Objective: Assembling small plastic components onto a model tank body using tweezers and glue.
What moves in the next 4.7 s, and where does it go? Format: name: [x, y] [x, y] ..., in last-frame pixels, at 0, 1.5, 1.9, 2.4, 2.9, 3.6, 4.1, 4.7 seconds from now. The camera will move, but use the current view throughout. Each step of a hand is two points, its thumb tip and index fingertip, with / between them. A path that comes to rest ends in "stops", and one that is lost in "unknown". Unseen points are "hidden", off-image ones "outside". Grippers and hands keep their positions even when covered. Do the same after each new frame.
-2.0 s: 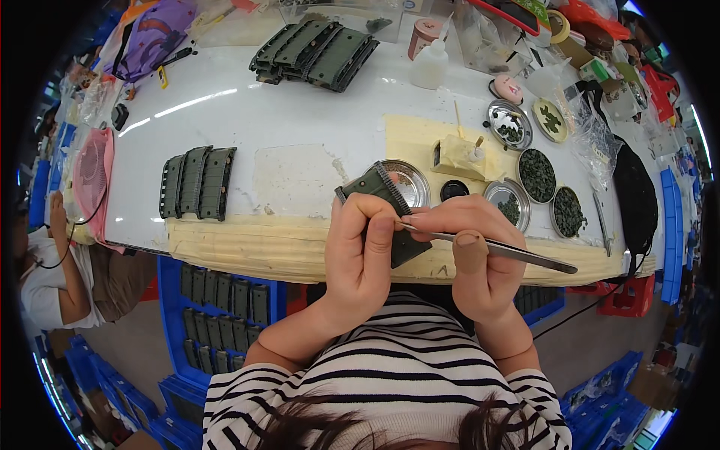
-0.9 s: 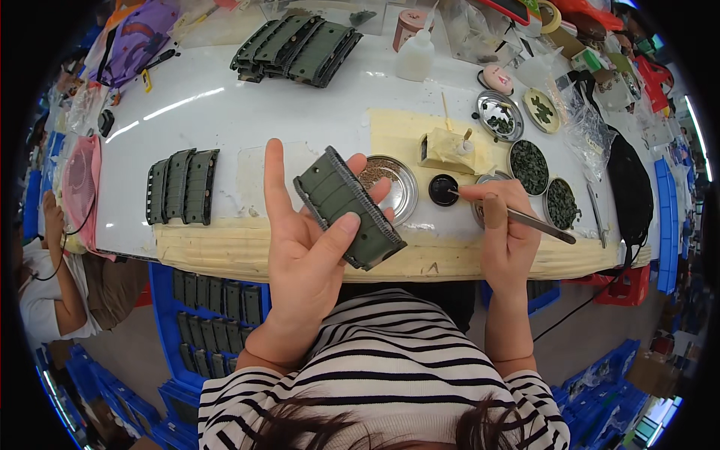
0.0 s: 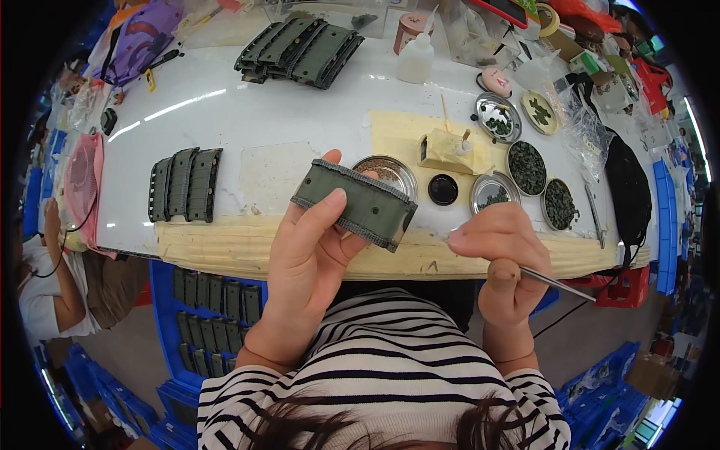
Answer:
green model tank body: [354, 205] [358, 205] [362, 207] [372, 216] [375, 215] [379, 215] [388, 197] [386, 201]
metal tweezers: [524, 271] [496, 273] [486, 293] [469, 324] [470, 326] [495, 325] [507, 318] [500, 322]
left hand: [334, 191]/[336, 158] [344, 195]/[336, 157] [344, 195]/[342, 155] [349, 201]/[360, 154] [353, 203]/[366, 155] [348, 193]/[373, 157] [326, 157]/[388, 148] [327, 158]/[395, 150]
right hand: [474, 257]/[459, 243] [431, 262]/[421, 245] [424, 283]/[419, 254] [412, 324]/[413, 282] [418, 315]/[415, 279] [447, 348]/[442, 284] [468, 322]/[459, 286] [451, 339]/[448, 283]

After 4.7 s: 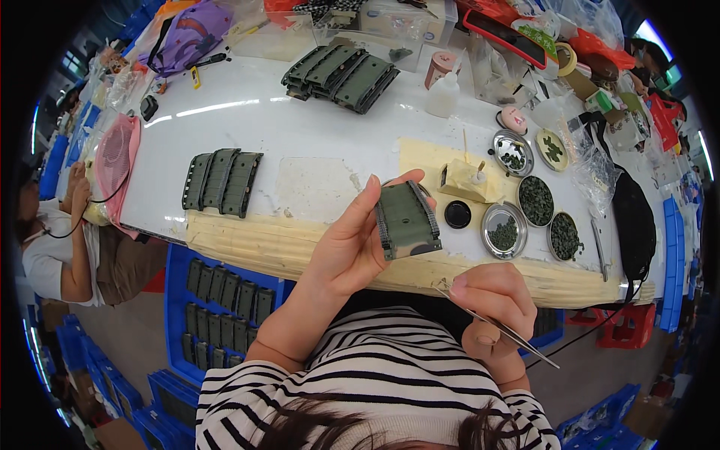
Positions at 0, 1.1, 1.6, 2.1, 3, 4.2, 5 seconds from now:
green model tank body: [406, 218] [400, 225] [400, 224] [401, 225] [402, 227] [430, 247] [419, 253]
metal tweezers: [497, 326] [479, 323] [476, 324] [478, 322] [478, 320] [500, 280] [511, 214]
left hand: [360, 174]/[418, 175] [368, 185]/[402, 162] [369, 189]/[402, 162] [375, 188]/[412, 166] [373, 189]/[409, 170] [376, 213]/[439, 225] [380, 225]/[453, 246]
right hand: [453, 339]/[454, 289] [433, 332]/[440, 283] [432, 329]/[439, 282] [432, 319]/[437, 284] [432, 314]/[436, 282] [443, 257]/[477, 260] [492, 173]/[500, 156]

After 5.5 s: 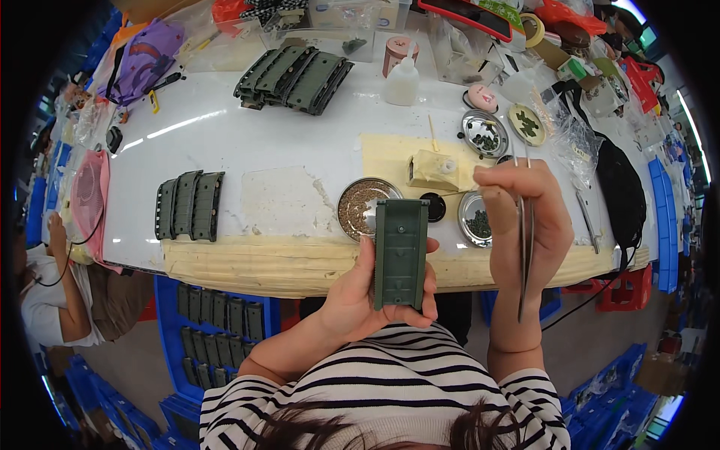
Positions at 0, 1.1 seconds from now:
metal tweezers: [525, 236] [515, 199]
left hand: [353, 229]/[433, 240] [356, 244]/[411, 233]
right hand: [472, 189]/[487, 177] [478, 157]/[489, 153]

